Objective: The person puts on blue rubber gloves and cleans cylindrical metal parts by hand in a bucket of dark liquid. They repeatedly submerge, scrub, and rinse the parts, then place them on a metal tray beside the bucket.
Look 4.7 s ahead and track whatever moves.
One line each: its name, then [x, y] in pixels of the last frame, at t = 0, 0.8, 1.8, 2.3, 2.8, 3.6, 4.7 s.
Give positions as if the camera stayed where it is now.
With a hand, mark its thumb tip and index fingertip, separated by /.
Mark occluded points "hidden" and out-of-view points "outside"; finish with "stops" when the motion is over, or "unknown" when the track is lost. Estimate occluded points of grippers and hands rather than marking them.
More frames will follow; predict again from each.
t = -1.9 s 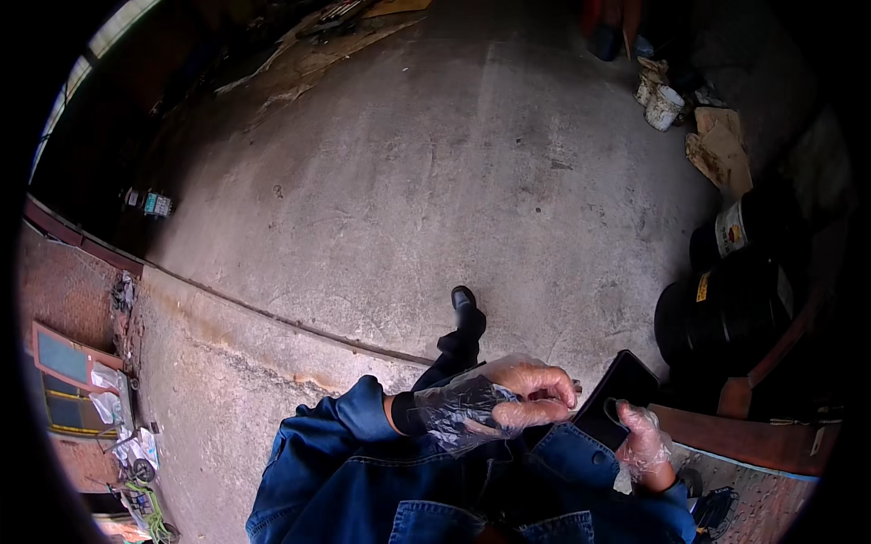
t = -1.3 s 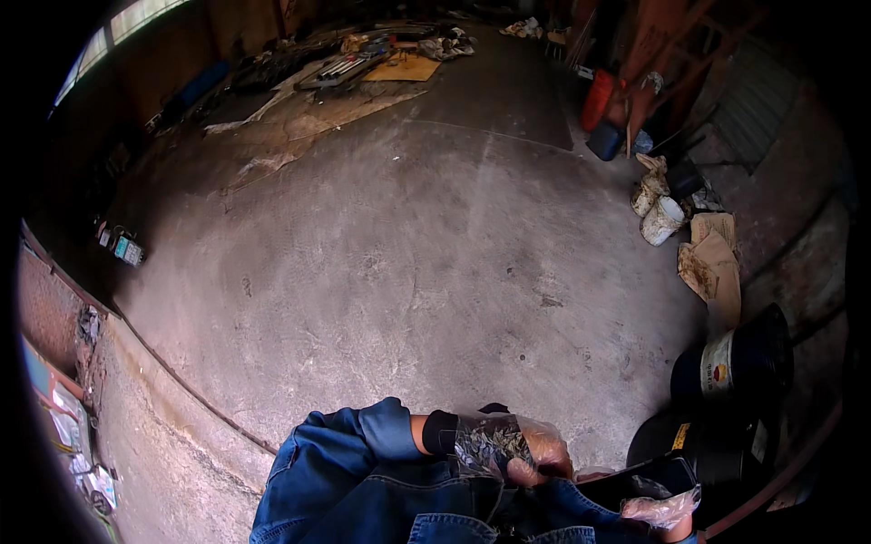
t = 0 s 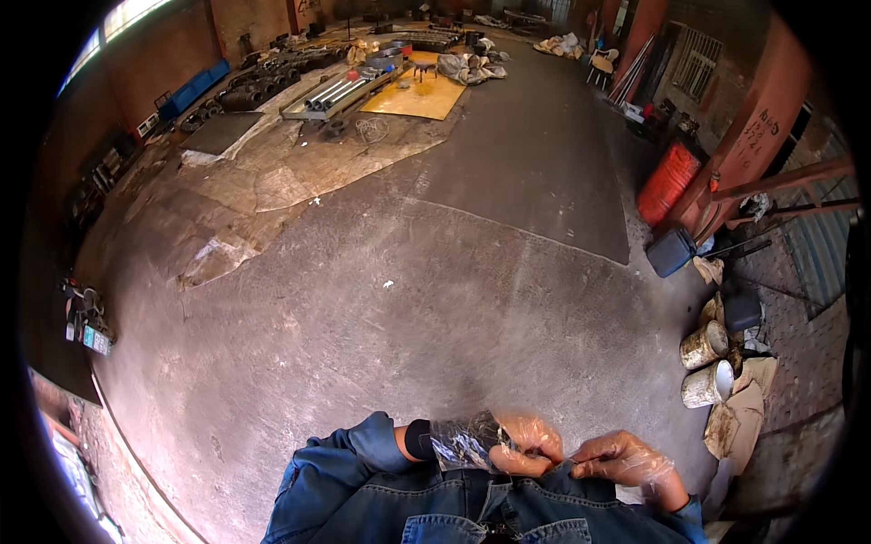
left hand: [537, 476]/[554, 471] [398, 221]/[403, 232] [457, 101]/[458, 109] [449, 89]/[451, 95] [454, 40]/[454, 41] [452, 2]/[456, 2] [423, 4]/[426, 4]
right hand: [574, 477]/[567, 469] [532, 182]/[526, 187] [502, 85]/[499, 86] [501, 67]/[499, 69] [480, 30]/[479, 29] [476, 8]/[476, 9] [441, 2]/[440, 3]

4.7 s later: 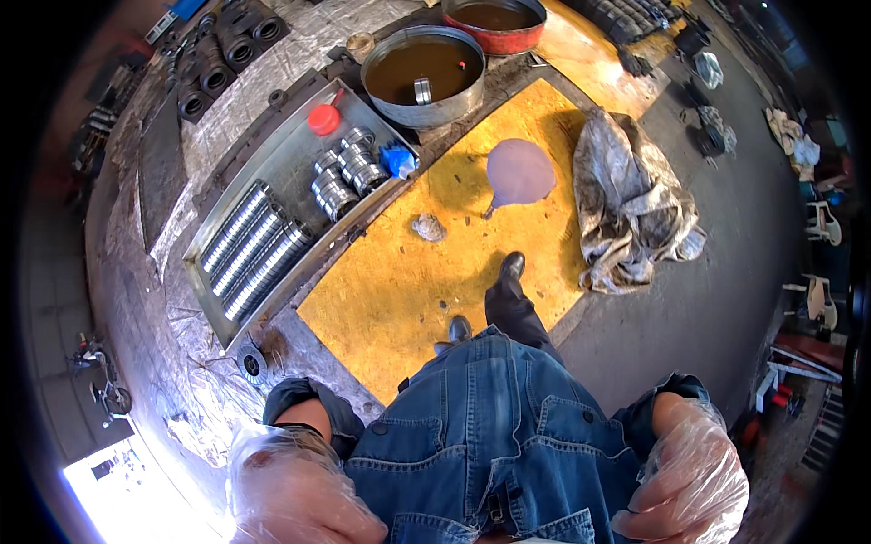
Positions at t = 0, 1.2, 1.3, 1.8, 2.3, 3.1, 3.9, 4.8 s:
left hand: outside outside outside/[419, 7] [448, 148]/[440, 150] [480, 146]/[466, 139] [478, 155]/[477, 160] [435, 131]/[434, 125] [411, 188]/[402, 185]
right hand: outside outside outside [540, 95]/[542, 92] [550, 89]/[543, 88] [551, 94]/[551, 97] [511, 82]/[502, 81] [508, 67]/[505, 67]

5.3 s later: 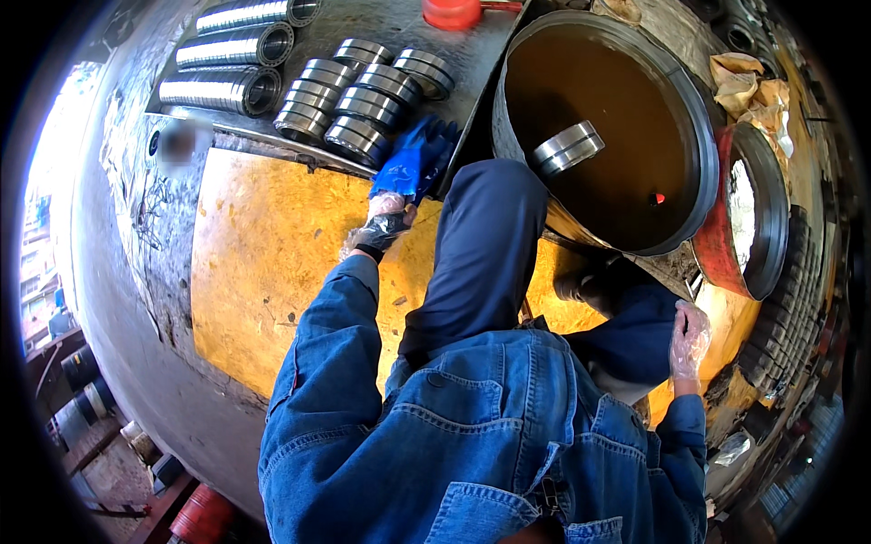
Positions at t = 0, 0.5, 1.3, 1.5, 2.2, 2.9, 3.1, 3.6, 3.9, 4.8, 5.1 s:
blue rubber glove: [406, 163] [402, 163] [397, 164] [383, 163] [461, 12] [622, 208] [610, 238] [613, 260] [639, 274] [703, 269] [725, 317]
blue rubber glove: [433, 150] [431, 148] [428, 157] [416, 152] [511, 22] [665, 230] [648, 267] [645, 287] [655, 300] hidden hidden
left hand: [414, 208]/[405, 197] [407, 199]/[405, 202] [390, 197]/[390, 198] [384, 200]/[382, 200] [418, 19]/[419, 14] [631, 218]/[635, 212] [608, 269]/[602, 269] [567, 308]/[591, 299] [595, 313]/[612, 308] [620, 304]/[660, 318] [638, 338]/[671, 336]
right hand: [684, 312]/[682, 306] [682, 313]/[681, 307] [678, 316]/[678, 313] [676, 313]/[677, 309] [740, 111]/[726, 104] [624, 271]/[638, 244] [615, 294]/[613, 278] [619, 274]/[614, 257] [634, 256]/[629, 238] [705, 224]/[692, 182] [728, 248]/[717, 193]

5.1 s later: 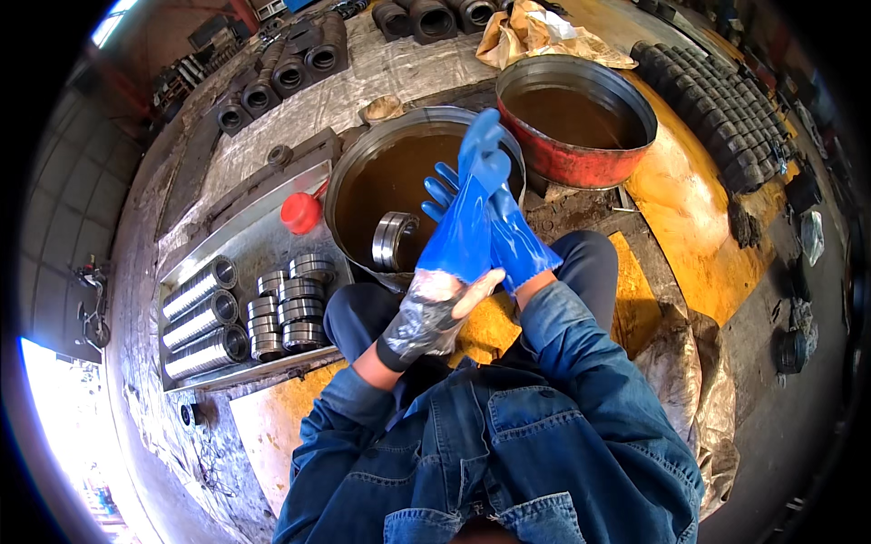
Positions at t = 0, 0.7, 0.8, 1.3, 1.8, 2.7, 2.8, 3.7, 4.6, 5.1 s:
steel roller bearing: [395, 241] [395, 241] [395, 241] [395, 241] [395, 241] [404, 229] [403, 231] [412, 224] [406, 227] [412, 242]
blue rubber glove: [468, 207] [466, 243] [465, 245] hidden hidden hidden hidden hidden hidden hidden
left hand: [488, 287]/[500, 259] [398, 293]/[414, 271] [420, 284]/[437, 264] [433, 206]/[457, 174] [393, 206]/[374, 201] [410, 226]/[402, 231] [409, 236]/[400, 232] [418, 233]/[414, 227] [398, 237]/[376, 228] [395, 237]/[377, 228]
right hand: [504, 164]/[465, 153] [515, 158]/[505, 144] [519, 157]/[509, 142] [470, 171]/[453, 151] [454, 200]/[450, 204] [432, 263]/[430, 266] [428, 263]/[427, 264] [426, 231]/[429, 243] [408, 233]/[431, 226] [397, 222]/[396, 223]

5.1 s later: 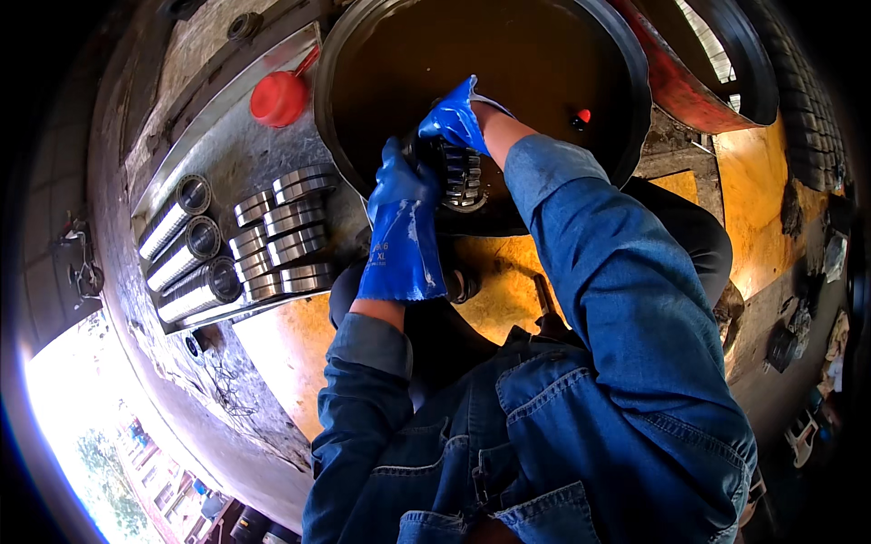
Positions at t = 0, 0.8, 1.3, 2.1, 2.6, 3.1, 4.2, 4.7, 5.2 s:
steel roller bearing: [449, 173] [437, 161] [429, 153] [424, 150] [435, 163] [436, 160] [434, 152] [426, 144] [424, 146]
left hand: [420, 161]/[387, 142] [409, 168]/[381, 140] [407, 166]/[383, 139] [403, 167]/[380, 137] [403, 168]/[382, 137] [399, 168]/[381, 137] [412, 158]/[388, 131] [406, 157]/[383, 132] [418, 156]/[393, 131]
right hand: [421, 136]/[416, 130] [445, 189]/[468, 158] [424, 175]/[446, 137] [419, 160]/[446, 124] [443, 204]/[478, 166] [443, 195]/[476, 158] [430, 161]/[461, 128] [422, 150]/[447, 121] [422, 146]/[439, 125]

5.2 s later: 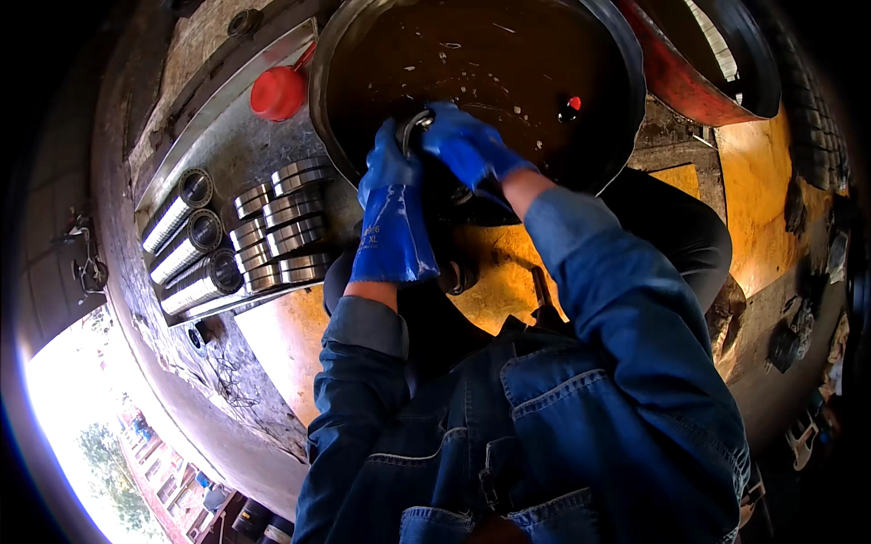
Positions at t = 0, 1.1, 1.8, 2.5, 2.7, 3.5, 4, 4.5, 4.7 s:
steel roller bearing: [422, 136] [429, 133] [433, 143] [428, 140] [436, 139] [432, 136] [437, 154] stops
right hand: [419, 136]/[438, 115] [424, 137]/[447, 108] [431, 164]/[460, 123] [424, 127]/[437, 102] [423, 152]/[463, 121] [418, 128]/[439, 98] [480, 203]/[491, 180] [480, 176]/[465, 160] [470, 178]/[455, 163]

